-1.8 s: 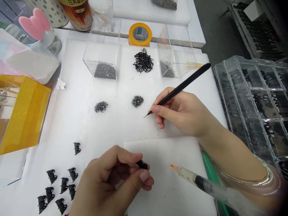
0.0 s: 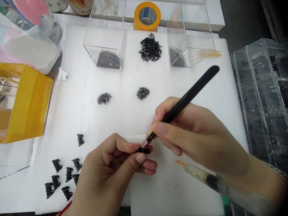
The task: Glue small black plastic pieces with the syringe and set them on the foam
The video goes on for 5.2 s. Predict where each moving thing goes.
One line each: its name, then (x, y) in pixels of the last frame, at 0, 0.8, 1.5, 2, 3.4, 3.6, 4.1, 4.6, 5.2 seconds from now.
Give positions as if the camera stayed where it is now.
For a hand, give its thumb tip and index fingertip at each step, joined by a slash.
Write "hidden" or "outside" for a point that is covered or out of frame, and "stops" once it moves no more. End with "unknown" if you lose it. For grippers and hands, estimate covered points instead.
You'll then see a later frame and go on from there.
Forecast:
black tweezers: (181, 106) (178, 107) (177, 107) (146, 61) (138, 72) (138, 72) (138, 72) (138, 72) (135, 72)
small black plastic clip piece: (144, 150) (145, 151) (145, 152) (139, 157) (142, 160) stops
left hand: (147, 152)/(141, 157) (146, 150)/(141, 156) (148, 151)/(143, 157) (148, 157)/(139, 153) (150, 176)/(145, 158) (148, 174)/(144, 158) (143, 172)/(144, 161) stops
right hand: (149, 125)/(158, 125) (149, 126)/(157, 128) (151, 126)/(157, 127) (112, 91)/(118, 89) (107, 98)/(111, 97) (109, 97)/(112, 96) (110, 98)/(112, 97) stops

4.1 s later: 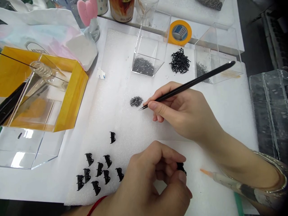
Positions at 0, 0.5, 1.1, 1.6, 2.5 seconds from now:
black tweezers: (188, 86) (189, 86) (186, 85) (235, 77) (240, 92)
small black plastic clip piece: (181, 167) (181, 167) (181, 167) (168, 150) (167, 148)
left hand: (182, 177)/(184, 167) (180, 177)/(183, 167) (184, 178)/(184, 166) (169, 149)/(172, 144) (168, 150)/(166, 143)
right hand: (148, 103)/(151, 103) (148, 105)/(152, 104) (147, 105)/(152, 105) (184, 103)/(195, 107) (184, 127)/(193, 131)

